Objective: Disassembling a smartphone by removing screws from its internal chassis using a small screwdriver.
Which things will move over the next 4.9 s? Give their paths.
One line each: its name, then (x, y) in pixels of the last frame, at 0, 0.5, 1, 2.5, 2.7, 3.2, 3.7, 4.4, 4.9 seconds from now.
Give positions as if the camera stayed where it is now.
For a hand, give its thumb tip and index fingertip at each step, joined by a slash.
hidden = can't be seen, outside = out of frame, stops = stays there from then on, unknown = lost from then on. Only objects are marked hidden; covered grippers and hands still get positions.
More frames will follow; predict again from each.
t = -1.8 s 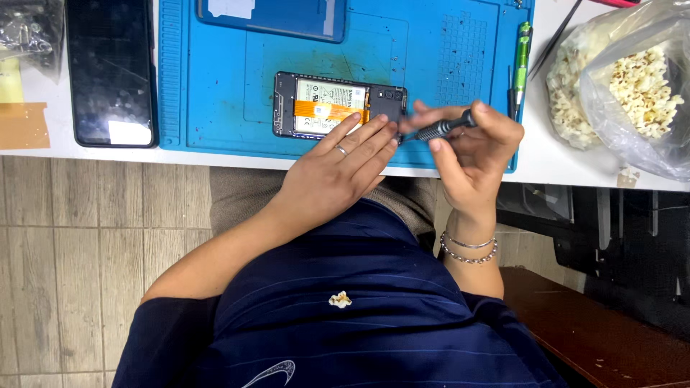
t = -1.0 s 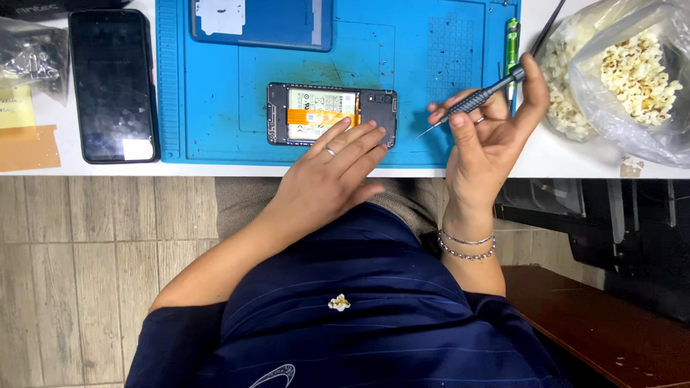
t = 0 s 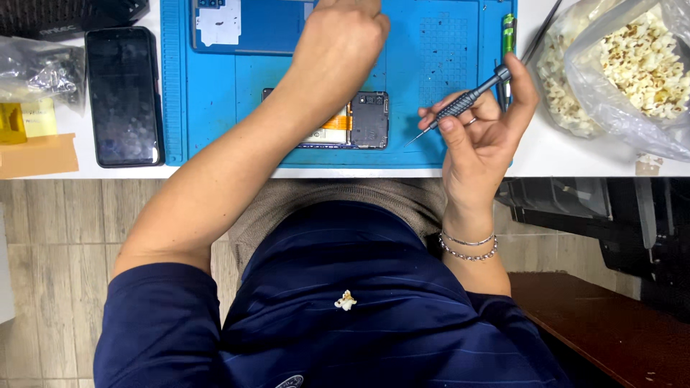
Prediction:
gray precision screwdriver: (464, 102) (464, 103) (463, 103) (461, 103) (462, 103) (460, 102) (443, 61) (430, 49) (428, 49)
left hand: (366, 45)/(362, 44) (383, 72)/(388, 72) (382, 92)/(384, 94) (383, 89)/(384, 95) (382, 88)/(383, 93) (383, 95)/(383, 95) (375, 145)/(373, 101) (371, 149)/(370, 107) (371, 148)/(370, 108)
right hand: (444, 114)/(510, 61) (444, 115)/(508, 61) (443, 114)/(508, 62) (442, 114)/(506, 61) (443, 115)/(507, 60) (442, 115)/(507, 59) (422, 74)/(493, 18) (410, 60)/(467, 9) (408, 61)/(464, 8)

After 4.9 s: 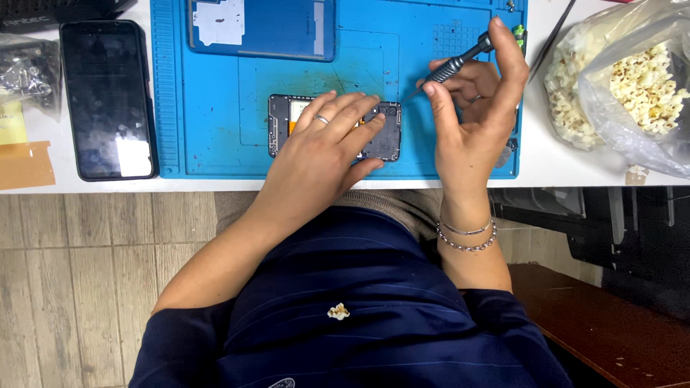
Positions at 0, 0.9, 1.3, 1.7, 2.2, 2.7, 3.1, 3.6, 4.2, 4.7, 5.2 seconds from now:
gray precision screwdriver: (452, 67) (442, 80) (443, 73) (443, 72) (439, 77) (439, 79) (436, 80) (491, 80) (496, 84) (490, 84) (487, 84)
left hand: (381, 161)/(381, 121) (382, 163)/(382, 121) (382, 163)/(382, 121) (382, 162)/(381, 121) (382, 163)/(381, 121) (383, 164)/(380, 121) (383, 162)/(381, 121) (390, 143)/(388, 103) (380, 58)/(384, 65) (383, 60)/(385, 63) (395, 72)/(391, 57)
right hand: (428, 77)/(495, 30) (426, 88)/(472, 54) (417, 83)/(474, 43) (416, 82)/(476, 34) (427, 88)/(464, 50) (436, 83)/(472, 42) (428, 90)/(464, 53) (478, 81)/(553, 47) (479, 87)/(556, 49) (472, 86)/(548, 48) (470, 87)/(543, 47)

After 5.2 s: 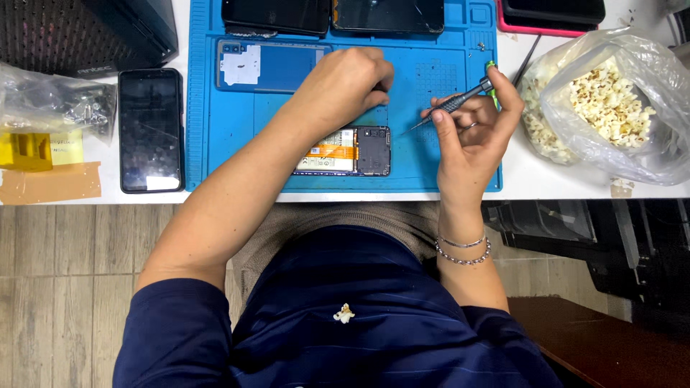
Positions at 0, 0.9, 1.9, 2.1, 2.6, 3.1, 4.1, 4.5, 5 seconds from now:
gray precision screwdriver: (453, 103) (452, 104) (452, 105) (452, 105) (452, 105) (451, 106) (439, 108) (428, 111) (426, 111)
left hand: (385, 101)/(381, 89) (368, 83)/(377, 87) (386, 128)/(388, 132) (386, 128)/(388, 132) (387, 140)/(386, 145) (385, 142)/(387, 144) (383, 137)/(384, 138) (376, 137)/(379, 140) (376, 137)/(377, 140)
right hand: (439, 107)/(492, 72) (438, 108)/(493, 75) (440, 107)/(492, 76) (440, 107)/(491, 77) (440, 106)/(492, 78) (439, 108)/(490, 78) (427, 111)/(474, 77) (415, 116)/(457, 81) (413, 115)/(455, 80)

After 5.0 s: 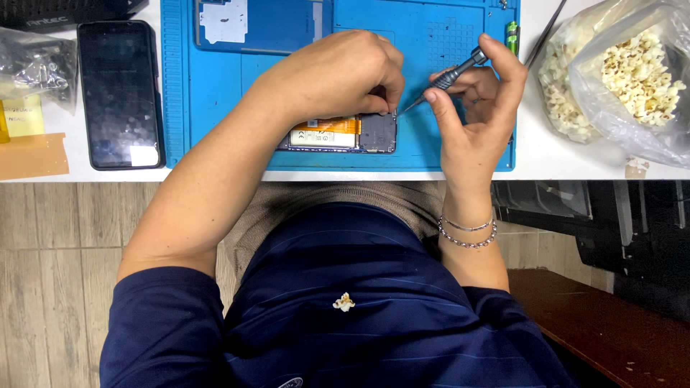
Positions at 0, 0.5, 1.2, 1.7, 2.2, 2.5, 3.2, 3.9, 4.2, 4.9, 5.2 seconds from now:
gray precision screwdriver: (445, 81) (447, 81) (423, 94) (422, 97) (420, 97) (430, 91) (423, 96) (422, 97) (427, 90) (421, 97) (421, 94)
left hand: (383, 109)/(384, 113) (381, 108)/(384, 112) (381, 107)/(383, 113) (379, 110)/(385, 114) (376, 111)/(388, 111) (376, 107)/(383, 113) (379, 111)/(383, 112) (377, 112)/(378, 111) (370, 134)/(358, 136) (357, 150)/(371, 130) (356, 152)/(369, 129)
right hand: (429, 85)/(483, 43) (433, 85)/(488, 44) (423, 103)/(446, 64) (421, 108)/(439, 77) (417, 105)/(440, 79) (434, 94)/(457, 62) (423, 102)/(448, 73) (421, 103)/(450, 68) (430, 97)/(456, 62) (425, 104)/(446, 72) (424, 102)/(449, 66)

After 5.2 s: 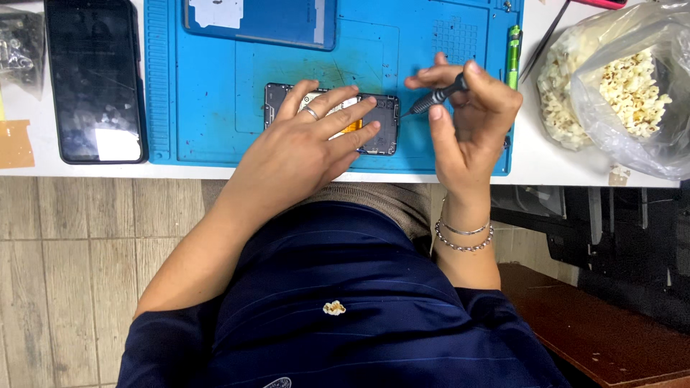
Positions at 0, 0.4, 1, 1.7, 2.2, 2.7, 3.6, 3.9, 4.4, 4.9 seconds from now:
gray precision screwdriver: (437, 97) (434, 100) (443, 96) (446, 97) (449, 93) (482, 91) (496, 99) (496, 99) (495, 100) (491, 101)
left hand: (358, 152)/(373, 129) (359, 152)/(374, 130) (359, 151)/(373, 131) (361, 152)/(375, 132) (358, 151)/(375, 131) (361, 151)/(378, 126) (386, 61)/(380, 74) (389, 57)/(384, 69) (377, 96)/(381, 98) (366, 139)/(365, 147)
right hand: (437, 106)/(470, 70) (426, 109)/(459, 82) (424, 103)/(487, 64) (420, 106)/(489, 69) (425, 101)/(491, 67) (463, 89)/(537, 64) (480, 101)/(549, 69) stops

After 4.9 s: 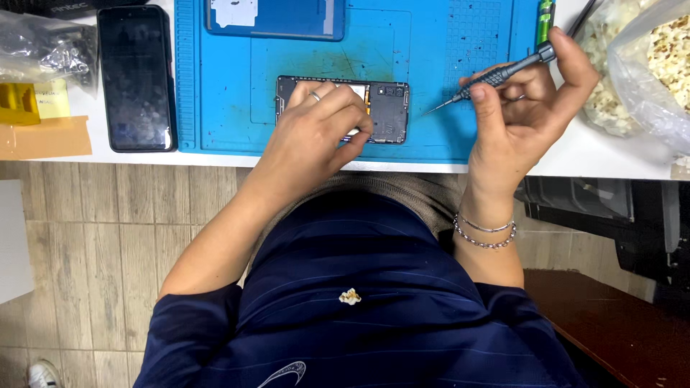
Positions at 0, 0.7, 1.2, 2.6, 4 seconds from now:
gray precision screwdriver: (495, 79) (494, 79) (468, 85) (403, 103) (386, 107)
left hand: (366, 125)/(363, 133) (368, 133)/(364, 133) (361, 138)/(365, 138) stops
right hand: (476, 81)/(556, 41) (475, 81)/(556, 41) (444, 93)/(516, 55) (388, 115)/(436, 68) (370, 124)/(405, 83)

